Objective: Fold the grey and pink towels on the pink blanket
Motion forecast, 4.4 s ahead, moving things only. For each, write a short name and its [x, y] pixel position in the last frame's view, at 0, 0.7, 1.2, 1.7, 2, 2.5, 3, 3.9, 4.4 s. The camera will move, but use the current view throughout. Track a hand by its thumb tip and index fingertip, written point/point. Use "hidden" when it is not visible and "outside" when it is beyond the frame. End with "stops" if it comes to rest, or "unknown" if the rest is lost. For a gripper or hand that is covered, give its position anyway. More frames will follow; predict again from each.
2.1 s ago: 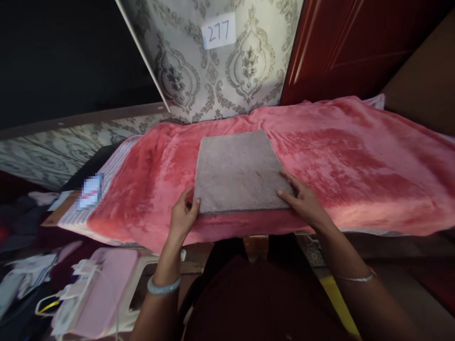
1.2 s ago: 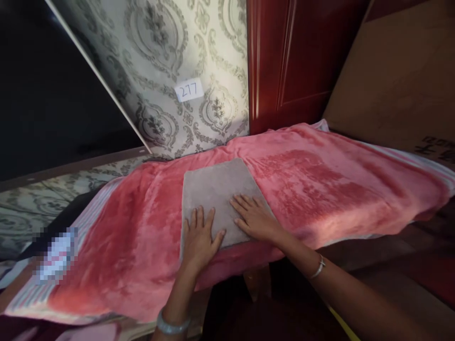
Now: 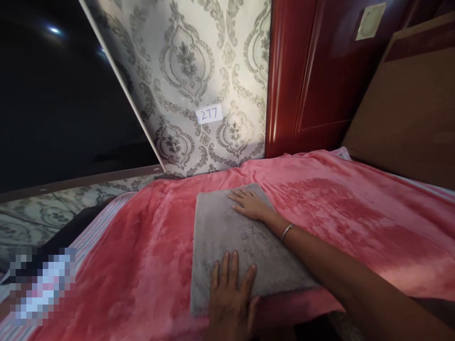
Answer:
left hand: [253, 291]/[256, 266] [250, 292]/[254, 274] [254, 294]/[250, 276] [253, 293]/[251, 278] [252, 296]/[249, 273] [242, 288]/[251, 273] [271, 222]/[276, 207] [253, 198]/[251, 188] [230, 260]/[233, 237]
right hand: [232, 207]/[228, 196] [223, 253]/[210, 238] [200, 224]/[196, 212] [197, 209]/[197, 202] [199, 211]/[198, 200] [255, 275]/[243, 245] [263, 277]/[250, 245] [265, 273]/[252, 246] [267, 272]/[254, 247]

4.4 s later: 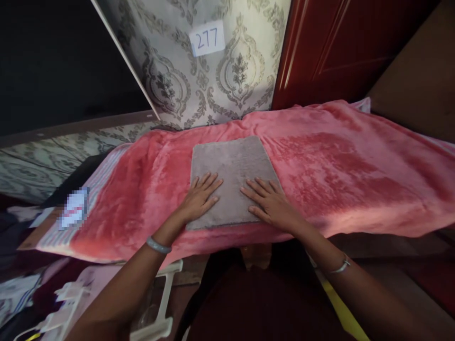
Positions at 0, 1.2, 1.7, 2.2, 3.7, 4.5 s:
left hand: [218, 198]/[223, 182] [207, 225]/[206, 227] [223, 213]/[223, 214] [222, 212]/[222, 213] [206, 211]/[207, 201] [237, 191]/[246, 178]
right hand: [248, 207]/[240, 189] [260, 223]/[252, 199] [273, 223]/[264, 218] [276, 217]/[266, 216] [273, 229]/[266, 238] [239, 216]/[229, 205]

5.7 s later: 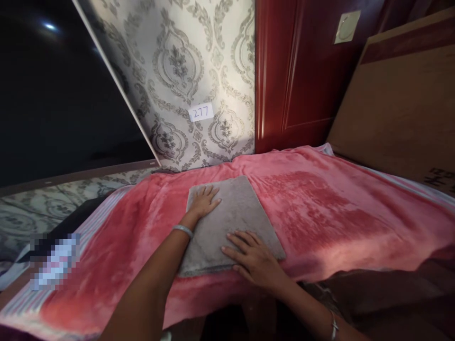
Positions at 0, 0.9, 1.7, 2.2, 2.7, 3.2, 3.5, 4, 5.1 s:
folded grey towel: [227, 221] [227, 221] [227, 221] [226, 222] [227, 220] [225, 222] [223, 224] [223, 225] [269, 241]
left hand: [220, 200]/[218, 190] [215, 228]/[216, 213] [198, 263]/[201, 259] [192, 261]/[197, 254] [195, 260]/[194, 254] [183, 246]/[184, 241] [194, 239]/[192, 228] [195, 240]/[195, 231] [240, 260]/[244, 265]
right hand: [234, 266]/[221, 251] [239, 270]/[225, 250] [244, 258]/[225, 251] [271, 259]/[263, 257] [275, 262]/[262, 265] [270, 243]/[260, 242] [260, 248]/[259, 239] [261, 247]/[259, 239] [322, 240]/[317, 232]

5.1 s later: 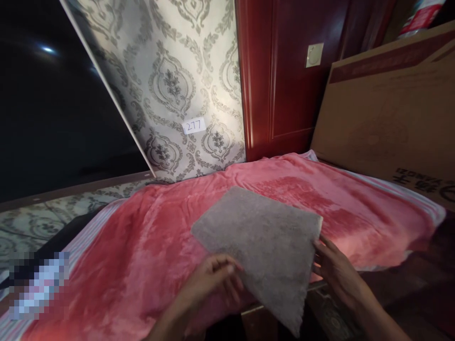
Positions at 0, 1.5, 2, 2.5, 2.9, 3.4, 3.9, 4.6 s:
folded grey towel: [262, 243] [220, 228] [221, 234] [221, 239] stops
left hand: [234, 263]/[239, 269] [180, 224]/[178, 223] unknown
right hand: [309, 239]/[306, 232] [255, 196]/[251, 194] unknown

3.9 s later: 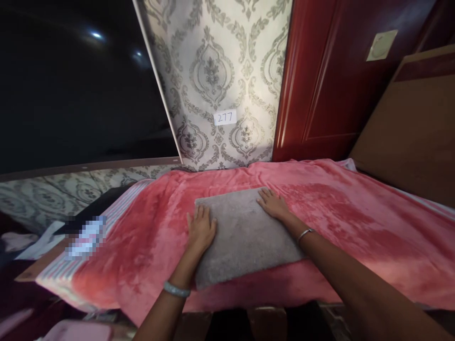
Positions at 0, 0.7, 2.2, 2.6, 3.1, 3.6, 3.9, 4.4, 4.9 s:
left hand: [213, 218]/[209, 208] [209, 226]/[205, 214] [227, 247]/[223, 230] [209, 251]/[206, 235] [208, 251]/[208, 237] [214, 239]/[211, 223] [212, 229]/[209, 218] [209, 228]/[206, 215] [209, 226]/[206, 213]
right hand: [258, 199]/[259, 192] [240, 199]/[241, 192] [291, 230]/[290, 215] [220, 245]/[214, 228] [250, 232]/[248, 217] [222, 228]/[220, 214] [236, 213]/[234, 201] [207, 211]/[203, 204] [256, 198]/[257, 191]

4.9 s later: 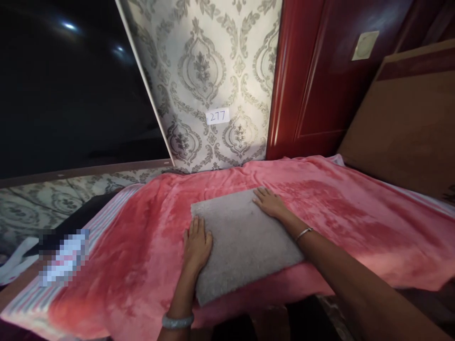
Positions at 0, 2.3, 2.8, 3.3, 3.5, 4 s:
folded grey towel: [239, 240] [252, 243] [258, 228] [278, 230] [283, 246] [291, 246]
left hand: [206, 232]/[202, 219] [240, 202]/[231, 207] [240, 202]/[243, 206] [252, 202]/[250, 204] [258, 209]/[257, 214] [259, 211]/[258, 212]
right hand: [253, 199]/[253, 191] [294, 254]/[281, 246] [291, 249]/[280, 242] [329, 231]/[320, 227] [352, 253]/[338, 243] [360, 270]/[337, 251]

